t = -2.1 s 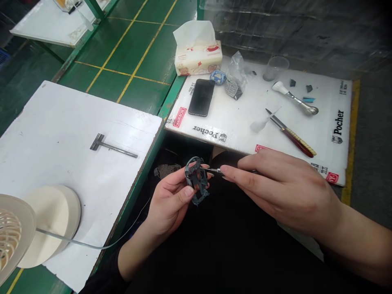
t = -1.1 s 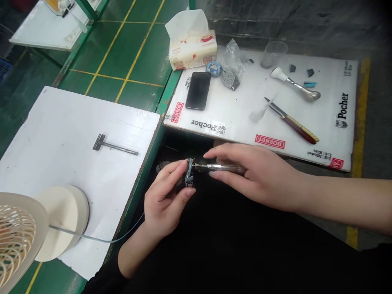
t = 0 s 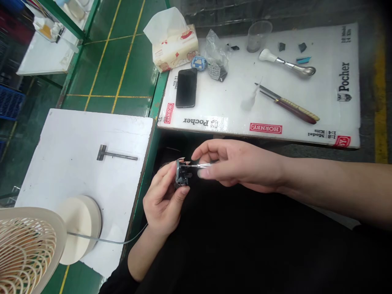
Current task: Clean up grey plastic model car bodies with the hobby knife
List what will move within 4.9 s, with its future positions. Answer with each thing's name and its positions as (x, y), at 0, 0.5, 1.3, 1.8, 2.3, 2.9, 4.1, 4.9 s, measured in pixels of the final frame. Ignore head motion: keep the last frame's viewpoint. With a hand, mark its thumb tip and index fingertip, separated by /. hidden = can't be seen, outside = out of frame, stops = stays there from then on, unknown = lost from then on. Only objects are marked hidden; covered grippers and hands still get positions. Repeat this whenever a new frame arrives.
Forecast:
grey plastic model car body: (182, 173) (185, 171) (185, 172) (193, 174) (183, 162) (181, 161) (212, 161) (205, 163)
silver metal hobby knife: (205, 166) (201, 165) (201, 165) (202, 169) (275, 99) (259, 106) stops
left hand: (188, 186)/(179, 163) (189, 185)/(183, 164) (190, 184)/(181, 163) (197, 185)/(190, 165) (172, 161)/(186, 148) (174, 167)/(184, 144) (220, 181)/(215, 163) (209, 176)/(199, 163)
right hand: (197, 172)/(196, 168) (201, 163)/(200, 170) (199, 171)/(193, 171) (200, 169)/(201, 172) (273, 107)/(268, 98) (257, 129)/(253, 119) (206, 141)/(215, 157) (211, 159)/(207, 163)

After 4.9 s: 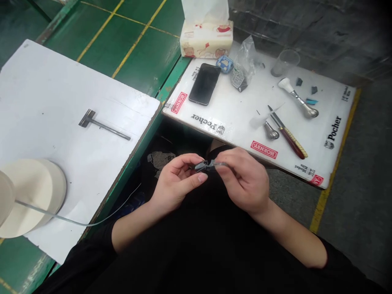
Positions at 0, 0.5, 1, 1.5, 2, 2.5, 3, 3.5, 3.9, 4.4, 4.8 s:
grey plastic model car body: (208, 167) (207, 180) (211, 168) (209, 174) (211, 168) (208, 167) (207, 166) (204, 170) stops
left hand: (209, 180)/(201, 164) (212, 198)/(200, 185) (209, 180)/(201, 172) (205, 166)/(203, 170) (210, 178)/(206, 166) (209, 177)/(202, 164) (205, 171)/(201, 161) (202, 164)/(201, 164) (202, 165)/(206, 167) (205, 164)/(203, 163) (206, 167)/(203, 165)
right hand: (217, 165)/(212, 167) (215, 194)/(206, 188) (221, 155)/(216, 166) (218, 154)/(213, 165) (220, 153)/(213, 163) (217, 154)/(212, 164) (216, 154)/(211, 164) (215, 155)/(210, 166) (217, 152)/(213, 164) (216, 158)/(210, 168) (218, 155)/(214, 166)

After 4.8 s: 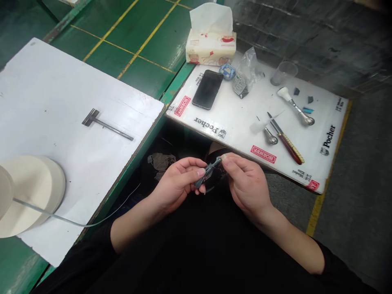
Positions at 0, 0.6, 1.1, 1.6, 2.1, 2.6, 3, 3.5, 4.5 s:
grey plastic model car body: (209, 173) (208, 172) (215, 168) (217, 165) (221, 170) (222, 169) (217, 170) (214, 166) (212, 173)
left hand: (209, 169)/(205, 167) (206, 166)/(206, 166) (211, 176)/(205, 164) (209, 185)/(206, 169) (212, 189)/(209, 178) (213, 192)/(209, 178) (216, 189)/(211, 168) (213, 185)/(209, 161) (211, 167)/(209, 166)
right hand: (221, 157)/(217, 168) (221, 159)/(215, 168) (224, 157)/(216, 161) (206, 176)/(206, 158) (205, 181)/(213, 154) (207, 182)/(214, 157) (228, 159)/(220, 158) (227, 154)/(222, 162) (226, 162)/(221, 167)

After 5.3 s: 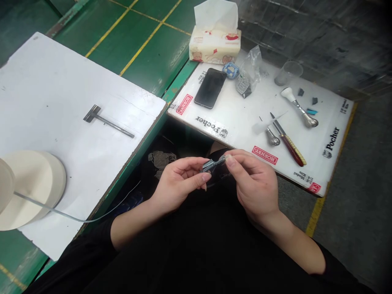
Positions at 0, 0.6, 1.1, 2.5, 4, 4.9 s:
grey plastic model car body: (215, 167) (214, 169) (210, 174) (214, 168) (210, 177) (211, 178)
left hand: (215, 180)/(212, 163) (214, 180)/(210, 162) (209, 166)/(209, 165) (214, 184)/(211, 161) (214, 183)/(211, 173) (213, 177)/(212, 172)
right hand: (226, 158)/(221, 165) (225, 159)/(221, 165) (224, 162)/(219, 166) (226, 157)/(221, 164) (215, 165)/(216, 176) (218, 175)/(216, 173)

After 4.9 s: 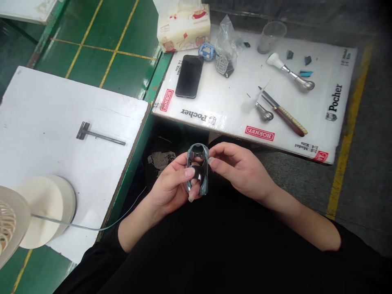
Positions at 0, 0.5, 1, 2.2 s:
left hand: (197, 168)/(200, 162) (201, 179)/(202, 166) (199, 178)/(202, 168) (197, 163)/(197, 158)
right hand: (202, 165)/(205, 163) (207, 157)/(215, 176) (206, 166)/(205, 163) (214, 164)/(217, 166)

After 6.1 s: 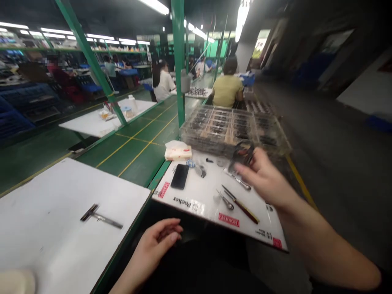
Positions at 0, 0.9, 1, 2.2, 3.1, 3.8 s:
grey plastic model car body: (243, 157) (180, 228) (174, 231) (159, 229) (155, 239) (160, 238)
red-handled tool with black tip: (241, 208) (241, 208) (241, 208) hidden (177, 240) (181, 243)
left hand: (178, 231)/(180, 221) (177, 227)/(181, 221) (170, 226)/(175, 223) (152, 228)/(157, 228) (144, 244)/(153, 236) (153, 247)/(159, 227)
right hand: (225, 177)/(224, 163) (215, 210)/(214, 210) (225, 203)/(225, 203) unknown

